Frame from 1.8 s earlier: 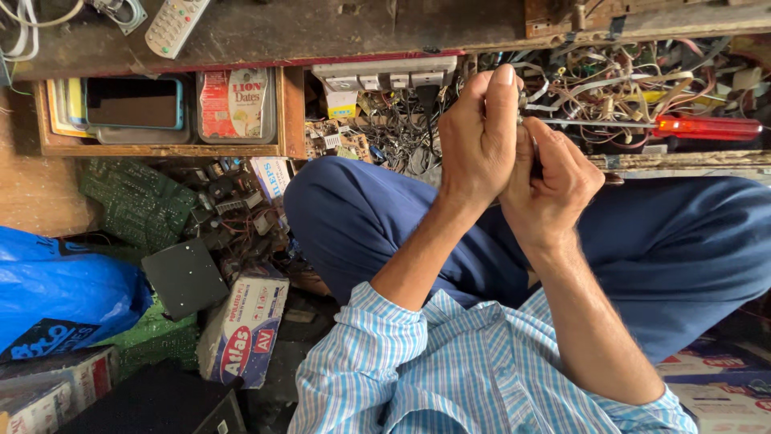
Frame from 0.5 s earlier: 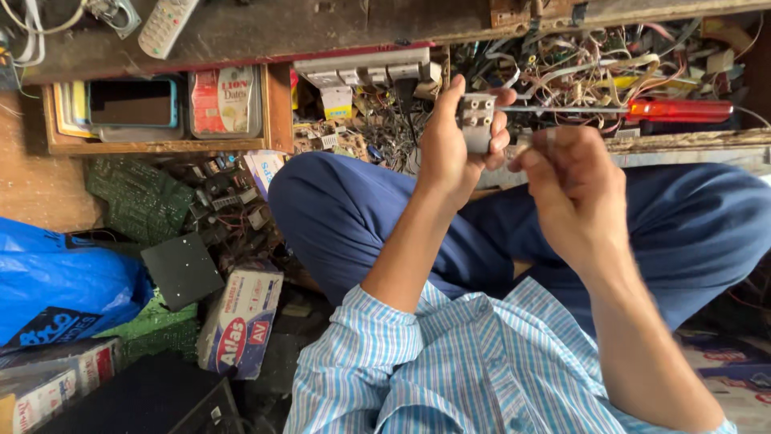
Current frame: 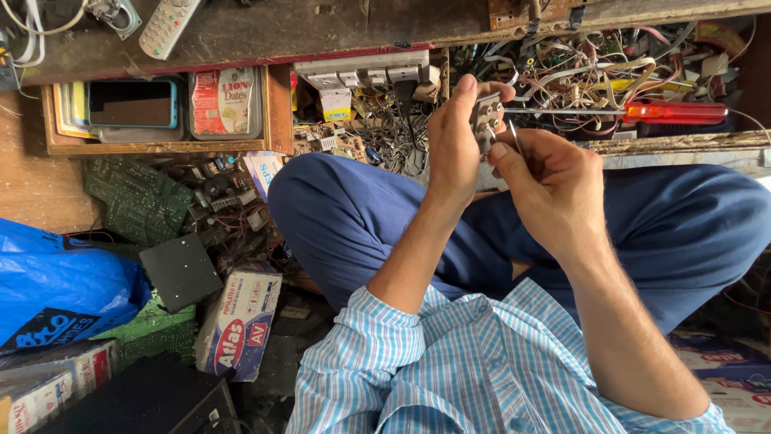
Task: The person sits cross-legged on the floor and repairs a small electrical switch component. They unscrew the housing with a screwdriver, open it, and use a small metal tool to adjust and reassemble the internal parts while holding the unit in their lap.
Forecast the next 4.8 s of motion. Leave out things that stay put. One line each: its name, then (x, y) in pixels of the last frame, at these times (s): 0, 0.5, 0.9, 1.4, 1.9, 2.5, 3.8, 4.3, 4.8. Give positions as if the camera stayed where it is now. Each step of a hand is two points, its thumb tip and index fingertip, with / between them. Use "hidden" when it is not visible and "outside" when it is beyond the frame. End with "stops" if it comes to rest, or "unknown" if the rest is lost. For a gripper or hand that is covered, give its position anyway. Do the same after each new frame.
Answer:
small grey-black connector block with four round sockets: (487, 121) (493, 120) (467, 139) (477, 131) (494, 145) (469, 115) (479, 120) (480, 127) (483, 132)
metal tweezers: (516, 143) (525, 145) (612, 119) (520, 166) (536, 152) (535, 148) (531, 140) (538, 144) (536, 150)
left hand: (465, 81)/(507, 94) (472, 85)/(504, 101) (450, 103)/(490, 119) (458, 90)/(503, 99) (481, 95)/(512, 110) (444, 94)/(462, 83) (479, 118)/(474, 90) (486, 138)/(471, 100) (499, 161)/(484, 110)
right hand: (499, 151)/(496, 143) (497, 145)/(491, 144) (585, 122)/(603, 106) (505, 168)/(510, 156) (501, 183)/(517, 110) (512, 153)/(510, 137) (512, 142)/(507, 147) (509, 147)/(505, 138) (518, 153)/(514, 148)

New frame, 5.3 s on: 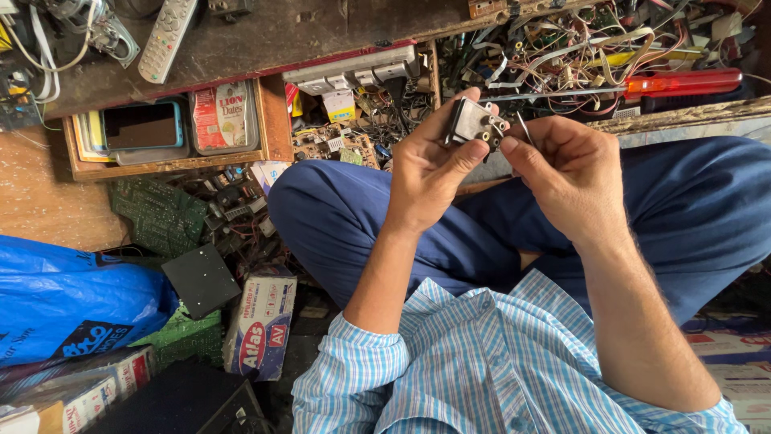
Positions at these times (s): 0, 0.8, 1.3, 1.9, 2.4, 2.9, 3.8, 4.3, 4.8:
small grey-black connector block with four round sockets: (476, 123) (477, 123) (484, 123) (462, 127) (473, 123) (477, 122) (506, 113) (548, 98) (489, 127)
metal tweezers: (529, 139) (532, 138) (542, 137) (529, 145) (517, 145) (525, 147) (555, 146) (587, 144) (567, 143)
left hand: (485, 146)/(473, 93) (492, 144)/(478, 89) (504, 139)/(486, 84) (449, 137)/(464, 105) (464, 130)/(484, 102) (481, 137)/(488, 108) (522, 138)/(500, 94) (562, 131)/(529, 80) (494, 140)/(502, 126)
right hand: (508, 142)/(506, 145) (508, 140)/(508, 141) (515, 138)/(511, 133) (517, 151)/(513, 147) (501, 149)/(495, 148) (509, 151)/(499, 146) (531, 141)/(529, 131) (565, 132)/(559, 128) (724, 71)/(737, 45)

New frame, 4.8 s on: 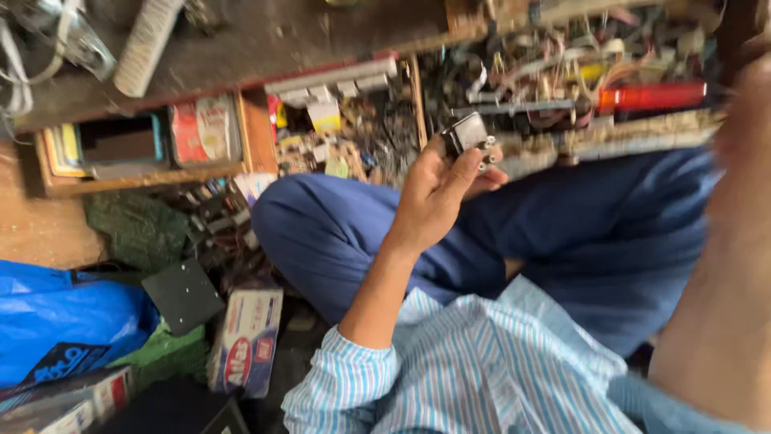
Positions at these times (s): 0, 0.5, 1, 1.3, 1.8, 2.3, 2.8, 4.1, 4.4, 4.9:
small grey-black connector block with four round sockets: (470, 139) (482, 122) (496, 138) (492, 139) (486, 137) (485, 143) (495, 142) (462, 134) (464, 131) (476, 122)
metal tweezers: (546, 154) (528, 153) (562, 155) (552, 157) (545, 151) (551, 164) (557, 153) (549, 133) (544, 144) (525, 146)
left hand: (475, 152)/(483, 137) (458, 112)/(484, 122) (500, 167)/(481, 95) (495, 165)/(468, 90) (490, 163)/(466, 97) (465, 153)/(462, 132) (485, 162)/(467, 114) (449, 140)/(436, 108) (451, 138)/(440, 106) (466, 135)/(450, 108)
right hand: (688, 88)/(699, 63) (521, 160)/(519, 147) (534, 146)/(530, 121) (525, 146)/(520, 118) (517, 146)/(513, 114) (505, 163)/(519, 146) (517, 149)/(523, 125) (528, 132)/(542, 113) (527, 150)/(549, 149) (508, 154)/(526, 146)

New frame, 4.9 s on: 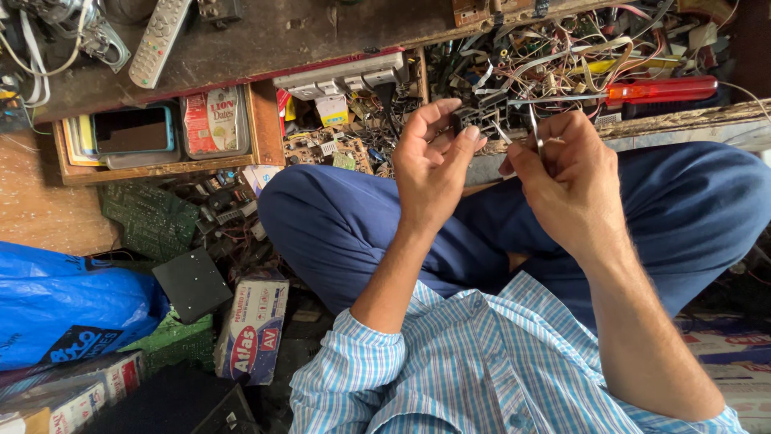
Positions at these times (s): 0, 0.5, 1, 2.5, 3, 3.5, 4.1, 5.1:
small grey-black connector block with four round sockets: (482, 116) (489, 109) (495, 110) (504, 118) (522, 119) (495, 120) (493, 123) (474, 118)
metal tweezers: (530, 140) (539, 137) (551, 151) (551, 153) (534, 166) (524, 144) (530, 142) (521, 141)
left hand: (471, 129)/(457, 101) (481, 131)/(462, 103) (501, 136)/(481, 95) (499, 135)/(484, 110) (504, 140)/(498, 123) (491, 128)/(475, 115) (488, 140)/(473, 131) (447, 102)/(492, 92)
right hand: (513, 148)/(531, 140) (510, 135)/(534, 138) (516, 145)/(546, 150) (520, 149)/(549, 154) (529, 160)/(548, 156) (506, 142)/(522, 144) (509, 150)/(530, 153) (504, 149)/(504, 170)

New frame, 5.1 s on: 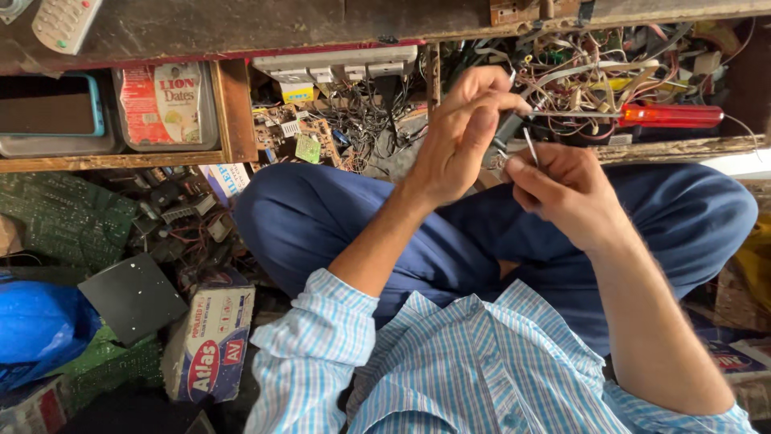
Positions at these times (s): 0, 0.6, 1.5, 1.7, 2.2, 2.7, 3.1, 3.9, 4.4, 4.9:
small grey-black connector block with four round sockets: (505, 135) (485, 126) (489, 122) (488, 123) (488, 125) (434, 91) (449, 123) (475, 145) (510, 152) (491, 151)
metal tweezers: (532, 154) (514, 154) (519, 157) (520, 160) (505, 152) (512, 154) (526, 168) (536, 201) (574, 167) (554, 158)
left hand: (486, 118)/(519, 104) (434, 67)/(506, 96) (466, 79)/(501, 91) (465, 82)/(499, 97) (465, 83)/(500, 98) (383, 48)/(441, 57) (390, 90)/(465, 93) (405, 105)/(500, 120) (498, 162)/(496, 116) (487, 171)/(472, 119)
right hand: (514, 161)/(510, 182) (497, 157)/(494, 160) (500, 145)/(498, 149) (500, 145)/(500, 142) (495, 147)/(485, 160) (494, 149)/(493, 149) (520, 167)/(505, 179) (497, 204)/(518, 174) (547, 150)/(535, 130) (528, 153)/(532, 126)

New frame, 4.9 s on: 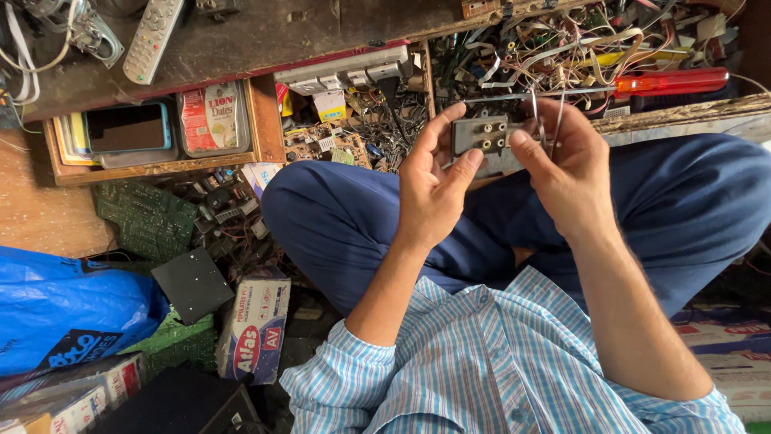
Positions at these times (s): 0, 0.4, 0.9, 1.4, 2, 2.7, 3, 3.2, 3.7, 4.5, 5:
small grey-black connector block with four round sockets: (484, 135) (483, 133) (483, 143) (475, 143) (468, 131) (483, 136) (496, 137) (491, 136) (458, 158) (490, 140) (497, 141)
metal tweezers: (548, 136) (531, 143) (534, 140) (528, 146) (519, 169) (524, 170) (526, 177) (529, 186) (531, 182) (536, 176) (534, 173)
left hand: (479, 152)/(463, 106) (476, 151)/(465, 110) (461, 144)/(471, 104) (418, 93)/(486, 108) (409, 84)/(486, 105) (431, 88)/(504, 104) (473, 100)/(508, 115) (455, 96)/(506, 106) (410, 121)/(470, 134) (415, 98)/(511, 112) (425, 101)/(512, 112)
right hand: (521, 134)/(525, 108) (497, 158)/(502, 129) (501, 163)/(512, 122) (490, 156)/(503, 127) (505, 170)/(502, 162) (500, 165)/(496, 158) (506, 170)/(501, 156) (502, 162)/(505, 152) (651, 94)/(643, 92) (507, 168)/(520, 152) (509, 164)/(523, 152)

